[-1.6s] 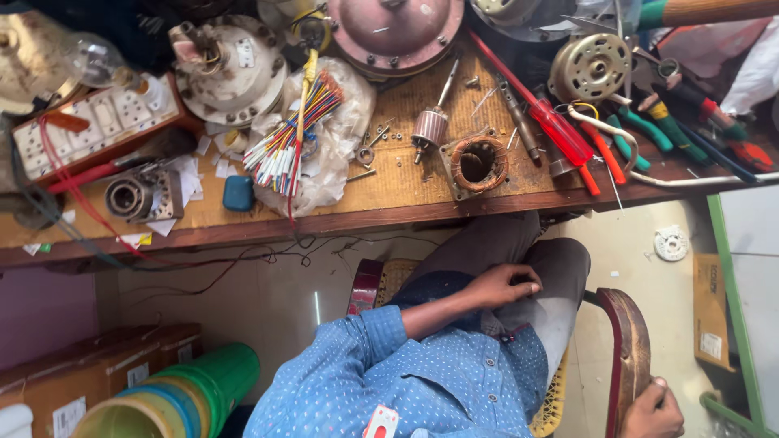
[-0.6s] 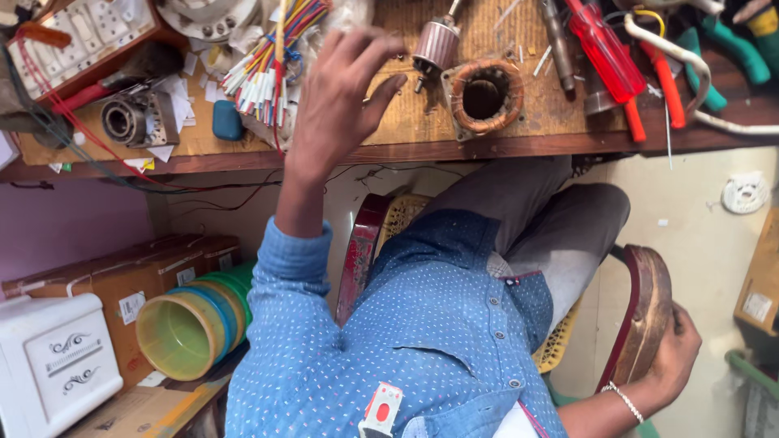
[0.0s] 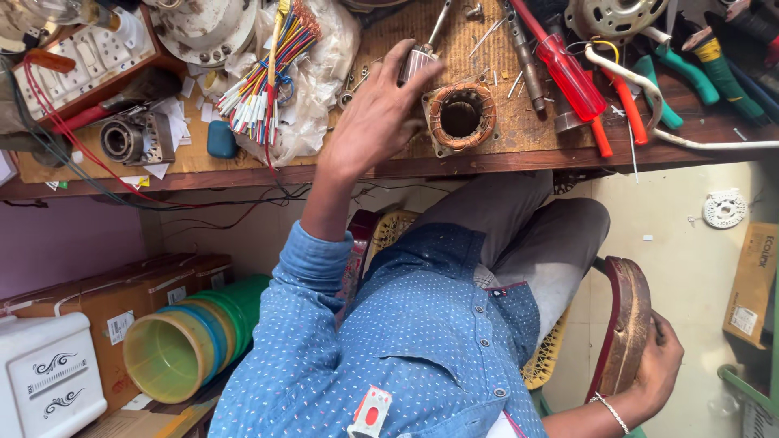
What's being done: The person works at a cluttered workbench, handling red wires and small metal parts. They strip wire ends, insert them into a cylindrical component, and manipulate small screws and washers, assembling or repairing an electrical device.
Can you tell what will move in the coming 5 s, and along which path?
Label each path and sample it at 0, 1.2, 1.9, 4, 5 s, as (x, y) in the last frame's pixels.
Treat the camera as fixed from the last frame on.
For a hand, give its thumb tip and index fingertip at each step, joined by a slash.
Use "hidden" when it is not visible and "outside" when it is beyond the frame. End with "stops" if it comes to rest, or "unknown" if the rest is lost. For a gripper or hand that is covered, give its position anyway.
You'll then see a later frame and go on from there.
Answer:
motor rotor with shaft: (420, 66) (412, 81) stops
left hand: (415, 120)/(437, 57) (330, 104)/(326, 92) (328, 116)/(324, 100) unknown
right hand: (650, 322)/(647, 313) (636, 322)/(637, 314) (641, 328)/(644, 320) (636, 326)/(642, 317) (639, 300)/(646, 285)

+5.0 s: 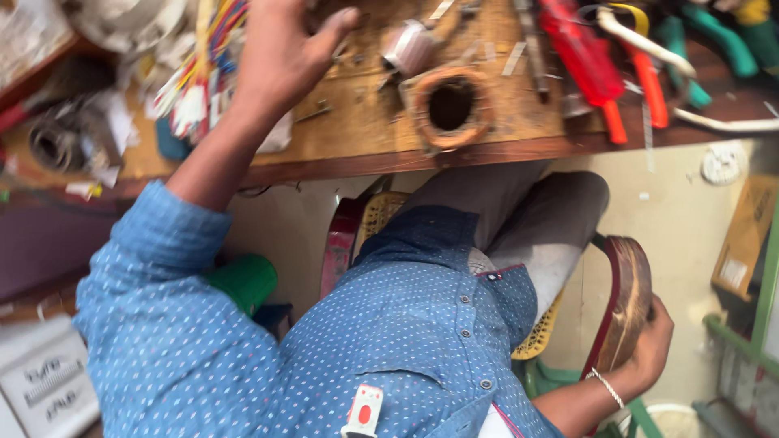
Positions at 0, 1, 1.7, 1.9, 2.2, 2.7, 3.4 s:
copper-wound motor stator: (448, 108) (448, 108) (448, 108) (448, 108) (448, 108) (589, 111) (671, 251)
motor rotor with shaft: (410, 47) (410, 47) (410, 47) (410, 47) (410, 47) (410, 47) (516, 48)
left hand: (357, 20)/outside (345, 376)/(358, 342) (385, 309)/(404, 299) (404, 294)/(422, 275) (470, 265)/(475, 251) (460, 247)/(470, 235) (512, 87)/(538, 40)
right hand: (627, 306)/(636, 292) (498, 149)/(498, 134) (648, 283)/(648, 273) (664, 299)/(663, 289) (610, 247)/(624, 237) (587, 131)/(633, 84) (712, 322)/(725, 237)

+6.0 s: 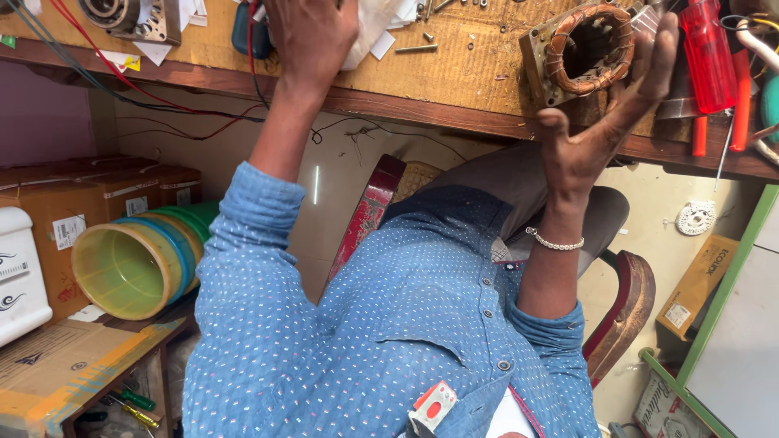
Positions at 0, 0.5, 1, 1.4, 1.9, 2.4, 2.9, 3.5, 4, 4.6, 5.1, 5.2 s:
copper-wound motor stator: (582, 55) (594, 67) stops
long steel bolt: (443, 5) (460, 1) hidden hidden hidden (478, 199) (524, 232) (527, 231) (506, 230) (502, 224) (494, 245) (499, 246)
right hand: (535, 123)/(668, 54) (605, 127)/(669, 80) (613, 117)/(623, 104) (603, 124)/(611, 110) (511, 162)/(547, 132) (489, 194)/(499, 188) (536, 228)/(525, 222) (549, 231)/(535, 227) (544, 231)/(547, 222) (547, 219)/(566, 212) (543, 234)/(518, 243) (542, 234)/(518, 240)

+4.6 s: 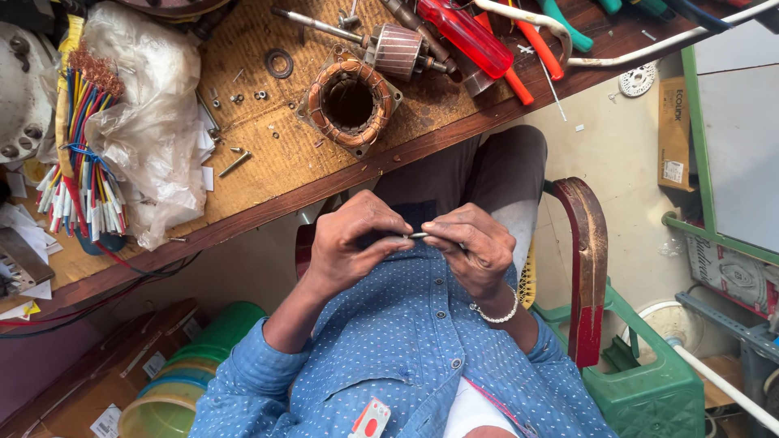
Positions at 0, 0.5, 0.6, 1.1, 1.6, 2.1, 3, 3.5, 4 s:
long steel bolt: (419, 235) (418, 260) (420, 259) (412, 243) (423, 242) (455, 230) (360, 206) (376, 240) (357, 218)
small hex nut: hidden hidden hidden hidden hidden hidden (350, 209) (363, 249) (347, 227)
left hand: (411, 248)/(403, 230) (403, 280)/(400, 263) (402, 281)/(398, 264) (397, 256)/(390, 241) (267, 151)/(253, 145) (265, 138)/(260, 141) (342, 217)/(341, 204) (353, 256)/(362, 244) (338, 227)/(338, 212)
right hand: (420, 237)/(429, 225) (424, 254)/(421, 262) (425, 252)/(421, 258) (405, 241)/(422, 237) (419, 246)/(420, 232) (453, 232)/(454, 222) (361, 212)/(361, 202) (382, 242)/(379, 236) (367, 224)/(361, 217)

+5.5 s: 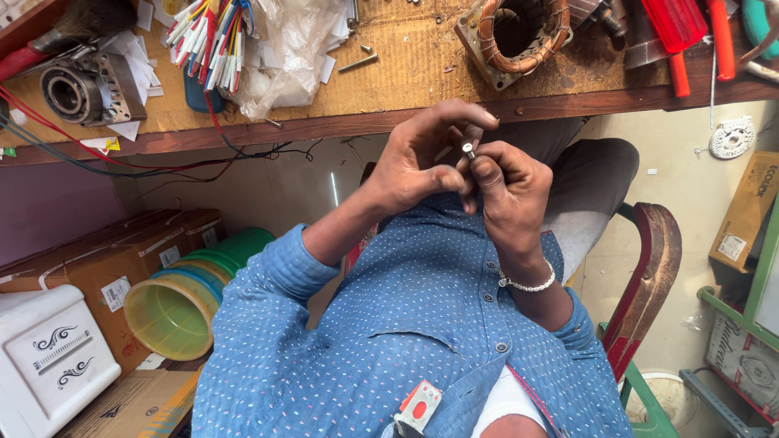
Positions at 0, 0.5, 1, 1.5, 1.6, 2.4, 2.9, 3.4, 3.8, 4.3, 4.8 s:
long steel bolt: (469, 151) (463, 174) (476, 163) (451, 165) (458, 161) (440, 83) (428, 30) stops
long steel bolt: (358, 63) (358, 63) (358, 63) (358, 63) (358, 63) (358, 63) (382, 62) (505, 89) (472, 99) (459, 114) (452, 128)
small hex nut: (467, 148) (461, 174) (475, 162) (449, 164) (456, 160) (436, 73) (422, 15) stops
small hex nut: hidden hidden hidden hidden hidden hidden hidden hidden (441, 87) (443, 108) (443, 127)
left hand: (456, 176)/(477, 137) (463, 186)/(493, 170) (464, 160)/(478, 86) (448, 161)/(471, 79) (442, 148)/(452, 68) (307, 1)/outside outside outside (434, 90)/(430, 75) (438, 115)/(439, 101) (438, 133)/(440, 110)
right hand: (480, 163)/(464, 167) (483, 179)/(458, 181) (486, 171)/(461, 185) (467, 166)/(448, 180) (465, 162)/(447, 175) (382, 56)/(382, 32) (400, 73)/(405, 64) (518, 99)/(534, 94) (482, 103)/(493, 94) (467, 119)/(481, 111) (462, 125)/(462, 120)

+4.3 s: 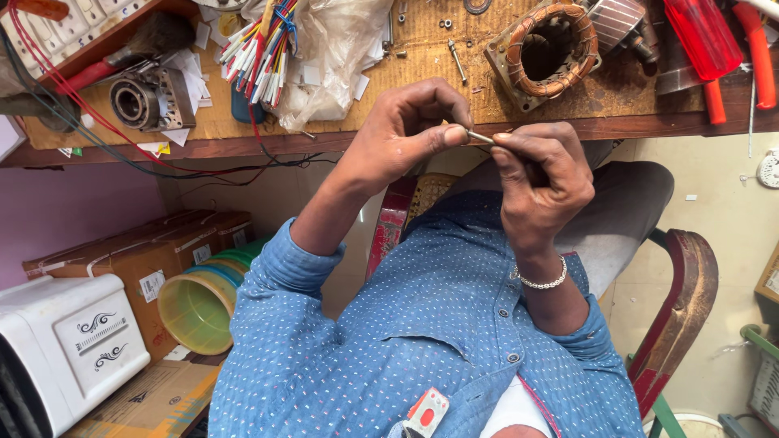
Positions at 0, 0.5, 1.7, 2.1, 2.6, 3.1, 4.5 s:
long steel bolt: (482, 137) (475, 150) (463, 138) (479, 139) (478, 151) (471, 148) (478, 149)
small hex nut: (467, 131) (466, 150) (457, 127) (472, 131) (472, 143) stops
left hand: (462, 139)/(464, 125) (460, 155)/(464, 134) (448, 131)/(453, 118) (465, 135)/(474, 122) (469, 146)/(477, 134) (460, 145)/(465, 128) (462, 150)/(466, 133)
right hand: (490, 142)/(504, 135) (485, 148)/(486, 143) (459, 145)/(468, 137) (479, 145)/(487, 137) (478, 159)/(479, 162) (471, 155)/(484, 150) (485, 154)/(496, 142)

